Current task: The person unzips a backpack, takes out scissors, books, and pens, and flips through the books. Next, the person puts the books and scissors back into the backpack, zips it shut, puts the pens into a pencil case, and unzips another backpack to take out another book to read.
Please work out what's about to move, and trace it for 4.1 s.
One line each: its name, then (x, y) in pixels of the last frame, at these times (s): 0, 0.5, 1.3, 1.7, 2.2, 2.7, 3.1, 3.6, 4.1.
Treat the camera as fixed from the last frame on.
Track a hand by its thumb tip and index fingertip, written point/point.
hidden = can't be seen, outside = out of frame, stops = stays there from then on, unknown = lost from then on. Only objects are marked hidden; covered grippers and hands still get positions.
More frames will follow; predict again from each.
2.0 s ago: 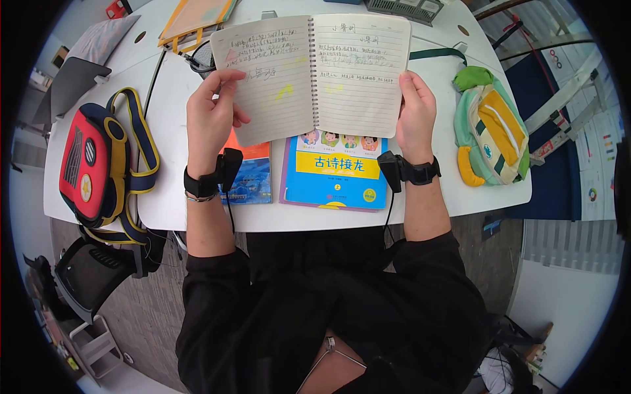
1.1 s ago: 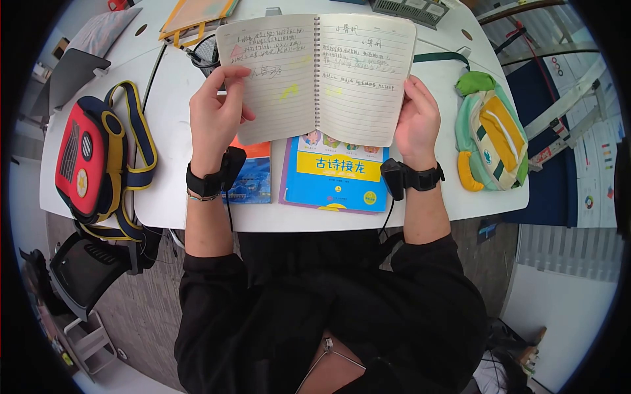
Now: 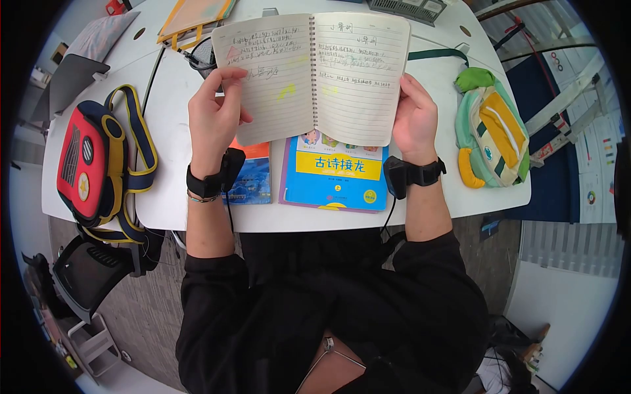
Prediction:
left hand: (236, 83)/(245, 77) (237, 83)/(245, 77) (236, 82)/(229, 56) (237, 81)/(230, 56) unknown
right hand: (405, 78)/(388, 71) (407, 79)/(388, 71) (393, 82)/(374, 74) (381, 86)/(363, 81) (380, 88)/(362, 82) (385, 85)/(365, 76) (393, 82)/(374, 74) (398, 79)/(382, 72) (400, 78)/(387, 71)

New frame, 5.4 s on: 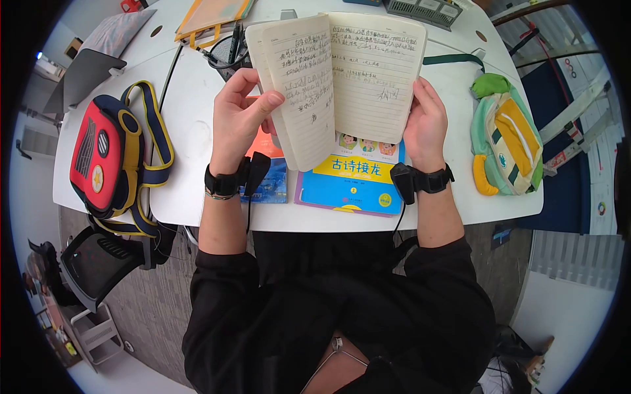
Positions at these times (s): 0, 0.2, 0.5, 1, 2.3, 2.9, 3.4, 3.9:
spiral-bound lined notebook: (333, 80) (334, 80) (334, 80) (332, 78) (339, 78) (338, 82) (352, 85) (341, 80)
left hand: (281, 91)/(272, 83) (283, 96)/(272, 83) (287, 91)/(273, 82) (266, 75)/(254, 69) (268, 81)/(269, 73) (275, 85)/(278, 76) (299, 104)/(304, 92) (271, 87)/(276, 74)

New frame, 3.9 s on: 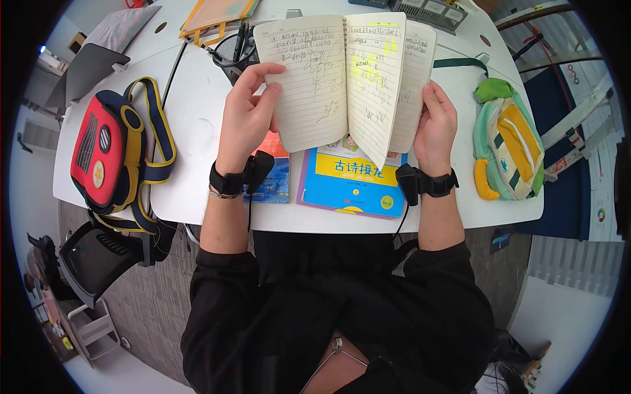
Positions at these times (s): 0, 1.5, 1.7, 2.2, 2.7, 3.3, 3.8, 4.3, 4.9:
spiral-bound lined notebook: (347, 82) (355, 84) (353, 82) (342, 77) (341, 77) (341, 77) (341, 78) (338, 80) (328, 84)
left hand: (276, 86)/(282, 73) (302, 101)/(301, 84) (301, 101)/(302, 86) (262, 87)/(268, 72) (262, 87)/(268, 72) (262, 83)/(268, 71) (262, 84)/(268, 72) (266, 80)/(268, 71) (271, 76)/(270, 72)

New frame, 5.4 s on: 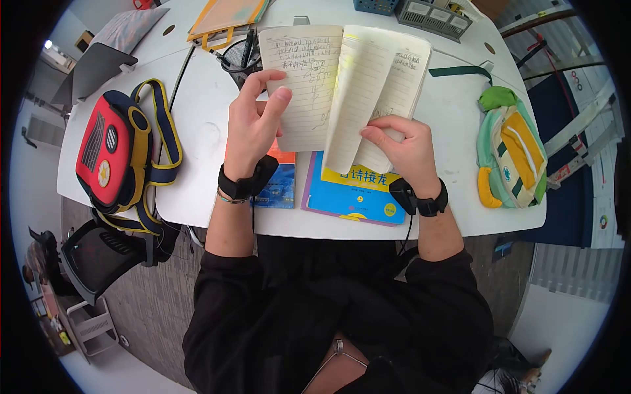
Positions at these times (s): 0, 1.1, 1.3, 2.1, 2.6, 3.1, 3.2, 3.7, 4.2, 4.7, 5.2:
left hand: (286, 89)/(282, 79) (278, 82)/(276, 86) (281, 85)/(274, 84) (279, 91)/(283, 78) (284, 93)/(286, 86) (295, 102)/(285, 88) (294, 98)/(285, 86) (272, 89)/(254, 59) (268, 84)/(262, 66) (256, 72)/(267, 66) (256, 73)/(268, 65)
right hand: (366, 133)/(366, 130) (418, 101)/(417, 110) (417, 101)/(417, 110) (421, 100)/(409, 89) (371, 142)/(365, 136) (368, 141)/(370, 143) (372, 140)/(374, 141) (386, 133)/(387, 137) stops

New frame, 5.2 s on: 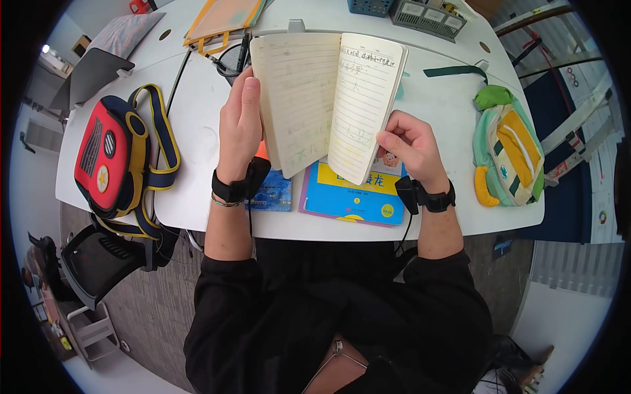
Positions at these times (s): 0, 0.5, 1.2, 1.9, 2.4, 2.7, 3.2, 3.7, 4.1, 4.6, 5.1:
spiral-bound lined notebook: (333, 100) (335, 99) (331, 82) (329, 84) (328, 85) (329, 85) (326, 86) (325, 87) (338, 86) (340, 86) (328, 90)
left hand: (252, 78)/(263, 69) (263, 90)/(257, 68) (250, 87)/(244, 72) (258, 97)/(251, 84) (256, 83)/(253, 86) (257, 82)/(253, 85) (256, 81)/(255, 86) (256, 84)/(255, 84) (280, 98)/(282, 88) (286, 101)/(287, 90) (256, 102)/(256, 99)
right hand: (378, 136)/(382, 140) (384, 133)/(386, 138) (416, 100)/(416, 105) (391, 120)/(391, 127) (385, 124)/(385, 131) (384, 124)/(383, 131) (379, 131)/(376, 136) (381, 127)/(378, 130) (414, 100)/(407, 101) (416, 97)/(410, 91) (416, 100)/(410, 93)

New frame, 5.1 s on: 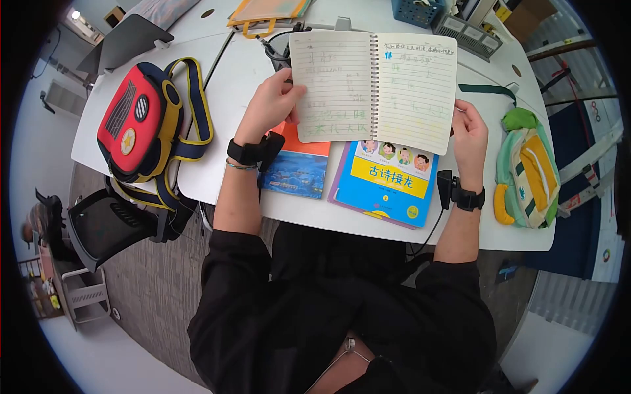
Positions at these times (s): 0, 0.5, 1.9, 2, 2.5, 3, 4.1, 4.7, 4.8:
right hand: (453, 111)/(447, 103) (455, 110)/(450, 103) (453, 112)/(447, 105) (453, 112)/(447, 105) (453, 113)/(448, 107) (450, 113)/(444, 107) (420, 129)/(419, 128) (449, 120)/(450, 119) (449, 120)/(450, 120)

